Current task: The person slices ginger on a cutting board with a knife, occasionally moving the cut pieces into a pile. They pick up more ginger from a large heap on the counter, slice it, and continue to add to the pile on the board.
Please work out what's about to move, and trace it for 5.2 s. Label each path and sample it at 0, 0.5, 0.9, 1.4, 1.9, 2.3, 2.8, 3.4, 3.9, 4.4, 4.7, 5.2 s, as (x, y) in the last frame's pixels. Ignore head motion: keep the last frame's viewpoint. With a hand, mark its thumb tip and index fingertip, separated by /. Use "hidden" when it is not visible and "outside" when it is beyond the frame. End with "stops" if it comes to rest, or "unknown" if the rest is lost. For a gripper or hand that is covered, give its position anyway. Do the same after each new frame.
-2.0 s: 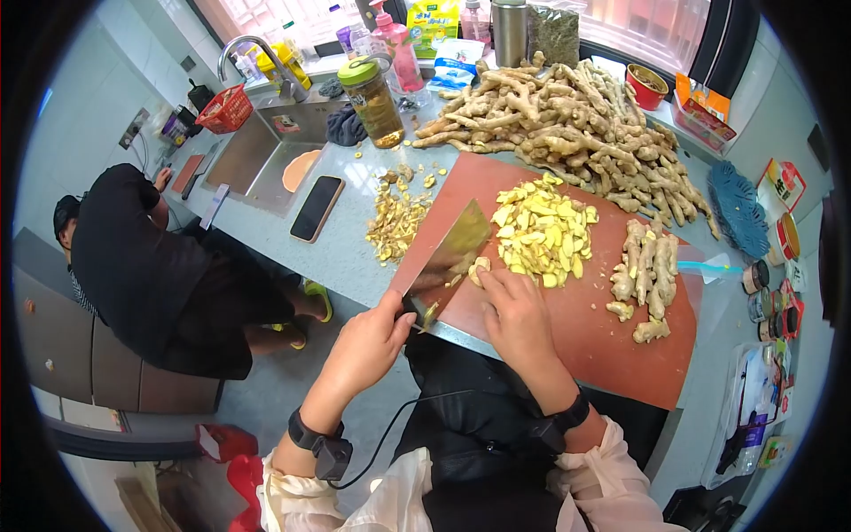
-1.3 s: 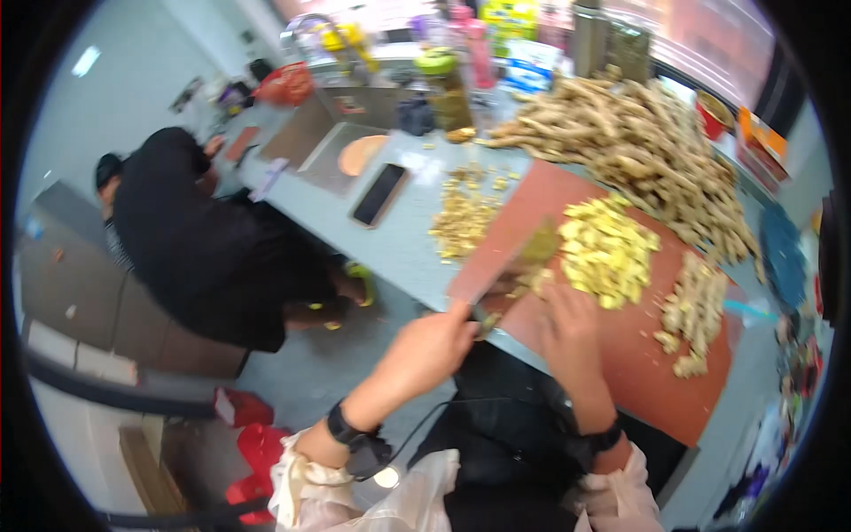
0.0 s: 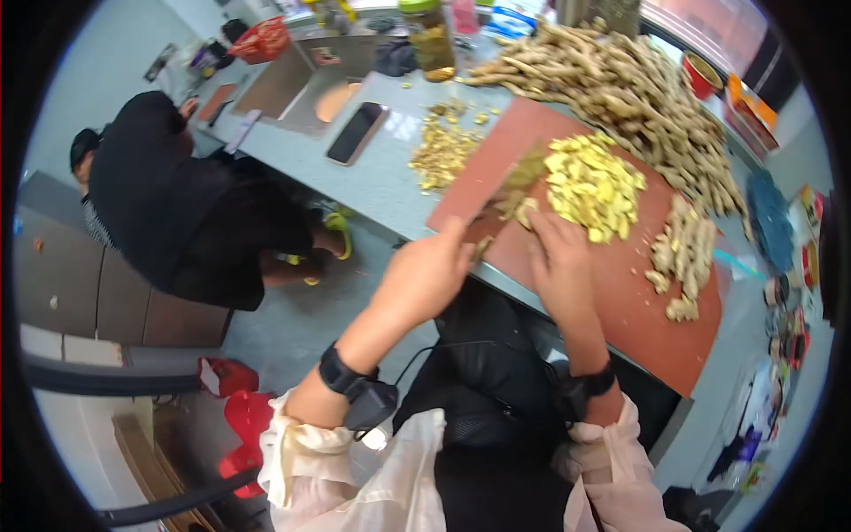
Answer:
steel cleaver: (509, 194) (505, 196) (509, 195) (514, 195) (502, 195) (505, 196) (505, 195) (508, 193) (512, 192) (531, 188) (520, 191) (502, 195)
left hand: (467, 250)/(454, 237) (466, 251)/(447, 243) (468, 254)/(451, 245) (475, 249)/(459, 241) (463, 252)/(448, 240) (468, 251)/(450, 243) (468, 254)/(453, 242) (468, 257)/(452, 244) (473, 250)/(456, 240) (502, 235)/(487, 227) (485, 243)/(469, 234) (469, 246)/(457, 235)

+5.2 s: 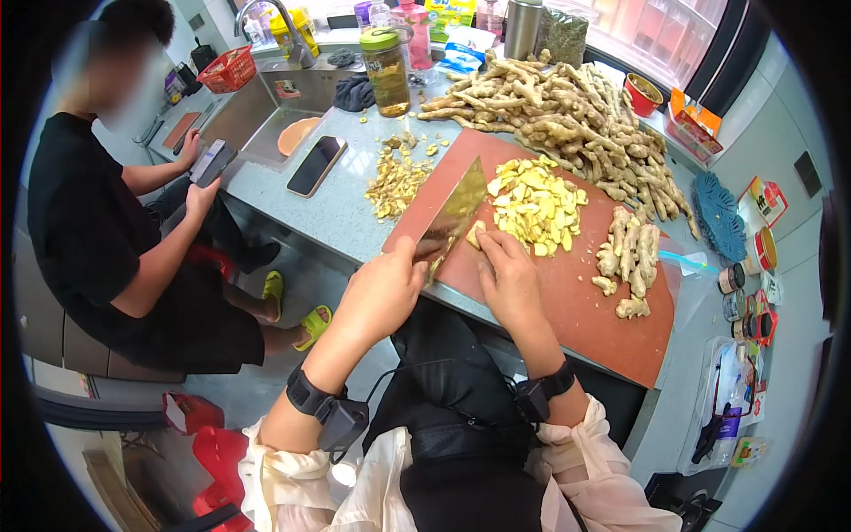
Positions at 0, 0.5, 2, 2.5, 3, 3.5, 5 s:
steel cleaver: (451, 217) (456, 217) (462, 217) (449, 221) (454, 218) (452, 217) (470, 208)

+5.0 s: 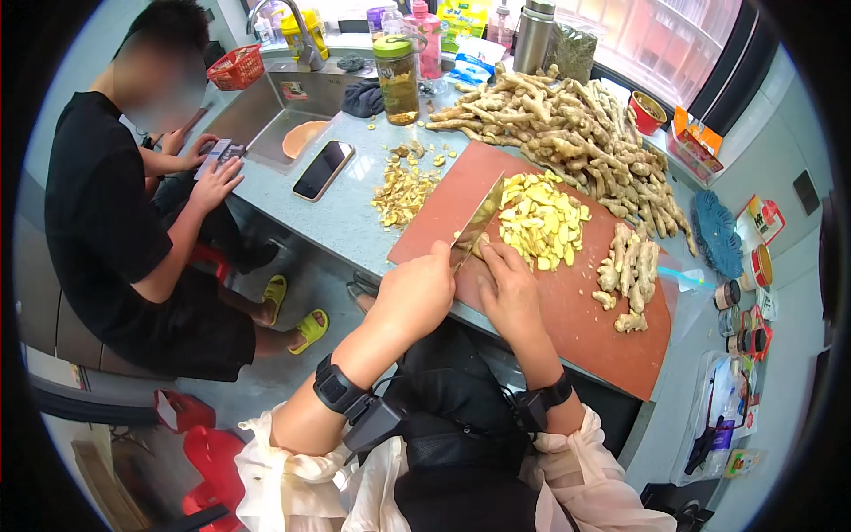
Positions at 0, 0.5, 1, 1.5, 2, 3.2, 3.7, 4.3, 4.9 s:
steel cleaver: (479, 221) (485, 221) (449, 223) (458, 234) (458, 236) (472, 232) (492, 221) (438, 202) (431, 208)
small bunch of yellow ginger slices: hidden hidden hidden hidden hidden hidden (459, 243) (459, 243) (483, 212)
left hand: (445, 272)/(433, 264) (460, 266)/(452, 260) (420, 273)/(405, 265) (425, 279)/(412, 272) (422, 282)/(406, 276) (435, 288)/(419, 280) (456, 270)/(443, 262) (404, 257)/(391, 256) (397, 263)/(383, 267)
right hand: (485, 281)/(483, 245) (484, 279)/(482, 245) (488, 280)/(486, 247) (489, 279)/(487, 247) (488, 279)/(488, 246) (490, 280)/(489, 250) (488, 278)/(488, 249) (482, 277)/(477, 247) (494, 240)/(497, 219)

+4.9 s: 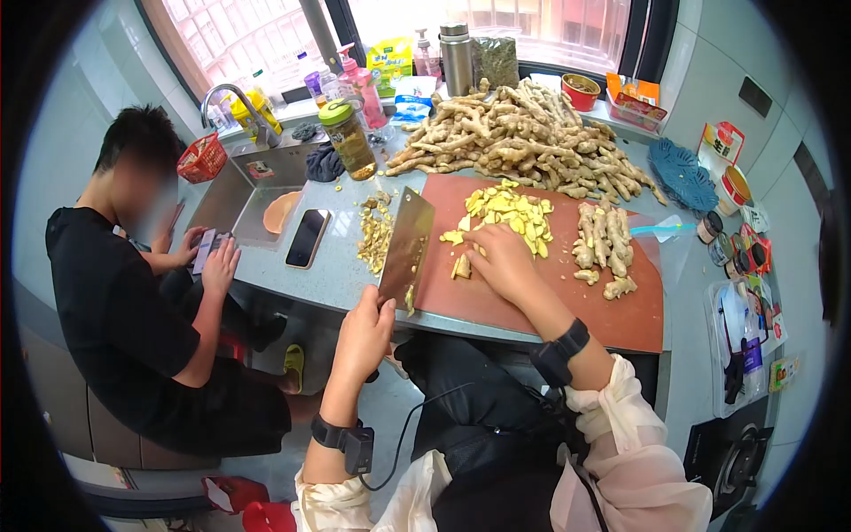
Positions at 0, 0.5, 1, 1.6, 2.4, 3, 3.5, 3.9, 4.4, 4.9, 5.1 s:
steel cleaver: (406, 247) (416, 250) (411, 254) (426, 250) (423, 251) (421, 252) (416, 251) (422, 255) (431, 255) stops
left hand: (391, 301)/(380, 308) (402, 306)/(390, 312) (395, 305)/(383, 311) (410, 304)/(397, 308) (408, 305)/(397, 308) (406, 305)/(396, 308) (401, 305)/(386, 310) (408, 308)/(393, 313) (415, 308)/(405, 311) stops
right hand: (468, 258)/(467, 239) (450, 269)/(445, 260) (452, 264)/(450, 248) (467, 278)/(467, 255) (456, 276)/(463, 266) (463, 277)/(451, 246) (460, 270)/(450, 250) (459, 279)/(461, 259) stops

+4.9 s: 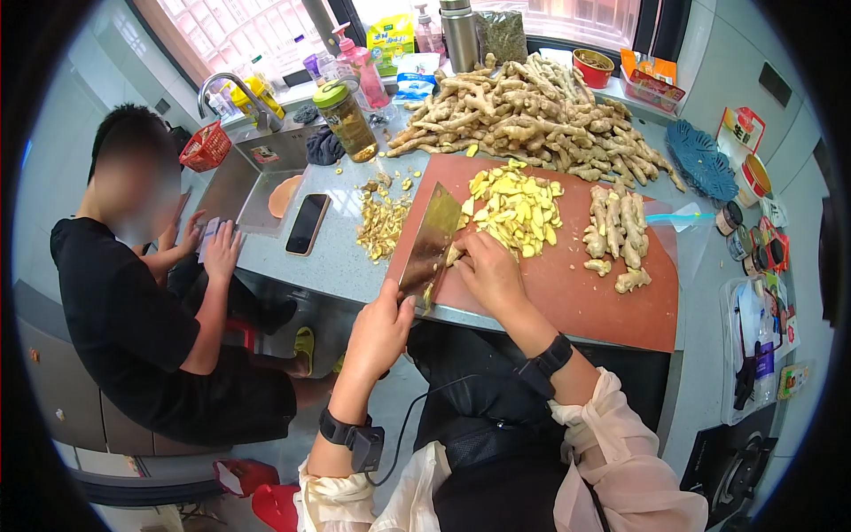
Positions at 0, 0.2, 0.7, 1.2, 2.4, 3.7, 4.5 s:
left hand: (411, 300)/(400, 300) (411, 298)/(397, 298) (410, 298)/(396, 298) (403, 296)/(389, 300) (409, 290)/(392, 279) (404, 302)/(391, 295) (403, 298)/(395, 293)

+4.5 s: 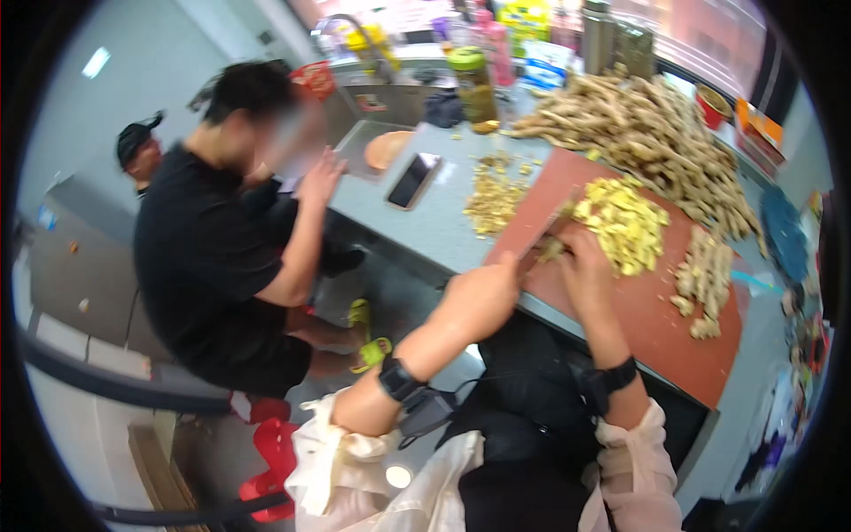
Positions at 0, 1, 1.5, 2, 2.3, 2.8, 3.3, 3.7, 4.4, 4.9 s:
steel cleaver: (545, 237) (543, 226) (542, 235) (544, 234) (546, 235) (558, 228) (548, 230) (544, 231) (529, 220) (528, 222)
left hand: (508, 281)/(500, 274) (508, 270)/(494, 260) (504, 281)/(491, 271) (506, 281)/(490, 271) (508, 281)/(494, 270) (523, 272)/(510, 262) (515, 273)/(501, 265) (513, 275)/(498, 265) (495, 269)/(479, 263) (498, 271)/(483, 264)

